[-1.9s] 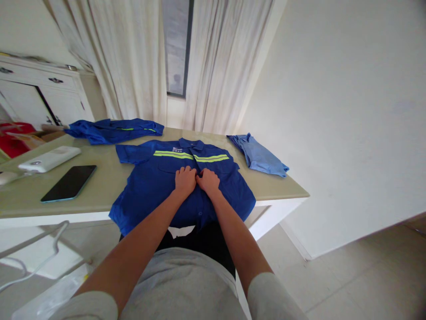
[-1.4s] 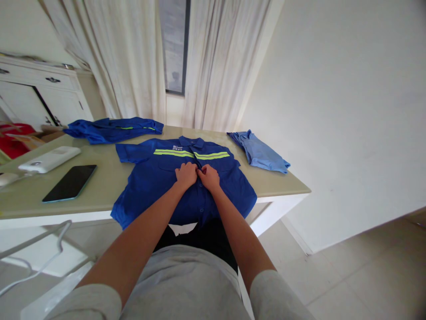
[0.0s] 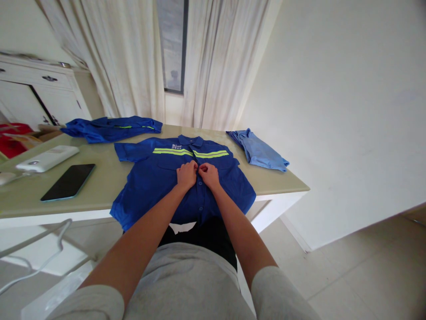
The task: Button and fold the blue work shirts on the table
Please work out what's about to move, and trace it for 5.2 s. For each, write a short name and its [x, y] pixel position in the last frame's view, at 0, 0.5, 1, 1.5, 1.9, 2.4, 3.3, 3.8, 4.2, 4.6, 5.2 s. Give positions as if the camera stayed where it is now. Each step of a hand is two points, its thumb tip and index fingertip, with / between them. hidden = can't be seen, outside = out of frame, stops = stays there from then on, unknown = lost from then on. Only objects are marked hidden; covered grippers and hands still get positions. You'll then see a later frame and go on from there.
dark blue short-sleeved work shirt with reflective stripes: [194, 180] [195, 180] [195, 180] [195, 180] [195, 180] [195, 181] [189, 190] [190, 193] stops
left hand: [195, 169]/[197, 168] [195, 167]/[196, 168] [194, 170]/[197, 166] [197, 169]/[199, 168] [198, 170]/[199, 168] [198, 169]/[197, 168] [194, 188]/[190, 176] [195, 172]/[191, 170] [197, 171]/[196, 172] stops
right hand: [200, 171]/[198, 169] [199, 171]/[199, 170] [198, 171]/[198, 172] [200, 167]/[200, 169] [200, 168]/[200, 169] [201, 167]/[200, 168] [193, 179]/[198, 176] [205, 166]/[202, 166] [202, 167]/[200, 165] [200, 171]/[199, 171] [200, 170]/[199, 171]

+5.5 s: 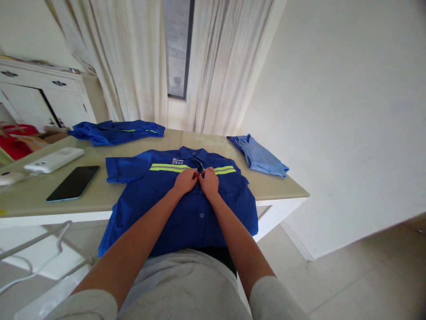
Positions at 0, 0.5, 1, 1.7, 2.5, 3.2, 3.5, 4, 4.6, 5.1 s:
right hand: [201, 174]/[201, 175] [201, 174]/[200, 176] [201, 175]/[202, 176] [201, 175]/[201, 176] [202, 174]/[200, 175] [199, 176]/[199, 176] [200, 175]/[199, 175] [201, 174]/[200, 175] [201, 174]/[201, 176] [206, 169]/[204, 167]

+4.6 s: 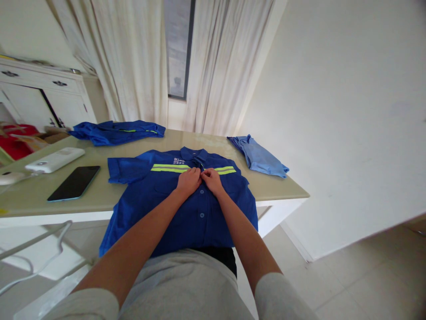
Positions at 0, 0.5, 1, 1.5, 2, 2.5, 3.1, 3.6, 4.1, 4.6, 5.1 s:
dark blue short-sleeved work shirt with reflective stripes: [191, 198] [191, 198] [192, 196] [195, 183] [196, 176] [197, 174] [196, 172] [195, 171] [191, 178] stops
left hand: [200, 177]/[199, 176] [199, 178]/[199, 177] [196, 170]/[197, 166] [198, 155]/[197, 153] [200, 149]/[197, 147] [203, 150]/[198, 151] [197, 148]/[196, 145] [213, 158]/[211, 154] [213, 164]/[211, 158] [212, 165]/[211, 160] [211, 166]/[209, 163]
right hand: [202, 174]/[201, 176] [206, 169]/[204, 167] [199, 172]/[197, 169] [200, 155]/[198, 157] [200, 148]/[204, 156] [206, 176]/[209, 163] [205, 186]/[200, 177] [190, 209]/[199, 181] [227, 156]/[233, 155] [231, 155]/[233, 151] [207, 155]/[209, 146]

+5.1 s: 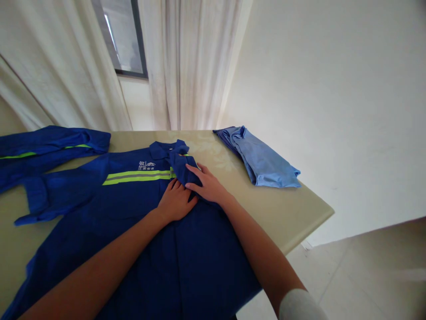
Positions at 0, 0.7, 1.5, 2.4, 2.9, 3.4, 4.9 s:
dark blue short-sleeved work shirt with reflective stripes: [165, 229] [167, 228] [167, 227] [165, 227] [163, 227] [162, 230] [169, 222]
left hand: [197, 196]/[194, 186] [199, 194]/[197, 180] [199, 194]/[197, 181] [115, 161]/[109, 161] [70, 183]/[18, 174] unknown
right hand: [188, 181]/[189, 162] [235, 157]/[234, 158] [214, 174]/[197, 160] [204, 180]/[202, 181] [205, 181]/[203, 179] [205, 181]/[203, 179] [198, 171]/[200, 172]

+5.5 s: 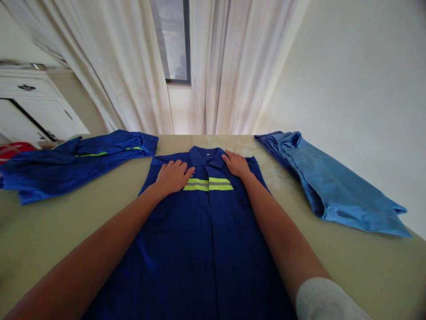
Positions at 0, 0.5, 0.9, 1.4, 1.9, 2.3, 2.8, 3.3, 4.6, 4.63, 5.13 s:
dark blue short-sleeved work shirt with reflective stripes: [203, 231] [200, 229] [201, 237] [202, 235] [202, 234] [202, 234] [202, 232] [202, 233] outside [192, 289] outside
left hand: [193, 169]/[188, 169] [200, 149]/[198, 147] [189, 181]/[198, 181] [172, 162]/[179, 156] [159, 158]/[159, 156] [160, 159]/[162, 157] [190, 164]/[190, 160] [189, 166]/[187, 160] outside unknown
right hand: [222, 157]/[224, 151] [229, 153]/[227, 150] [244, 145]/[237, 142] [227, 174]/[223, 165] [223, 177]/[220, 175] [220, 180]/[219, 174] [228, 171]/[236, 164] [235, 171]/[242, 167] [336, 318]/[335, 282] outside/[356, 301] outside

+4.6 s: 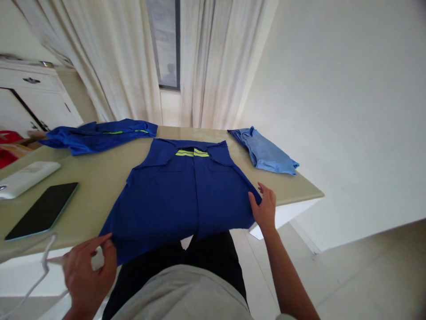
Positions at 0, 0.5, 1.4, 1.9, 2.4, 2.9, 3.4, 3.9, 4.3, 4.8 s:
dark blue short-sleeved work shirt with reflective stripes: [185, 192] [185, 204] [190, 175] [188, 190] [184, 201] [186, 199] [187, 190] [186, 196] [187, 200] [186, 194]
right hand: [251, 193]/[256, 185] [254, 227]/[253, 228] [247, 156]/[248, 157] [252, 194]/[249, 177] [260, 211]/[256, 190] [240, 172]/[245, 166] [240, 163]/[243, 159] [259, 211]/[262, 207] [263, 204]/[265, 201] [246, 182]/[250, 173]

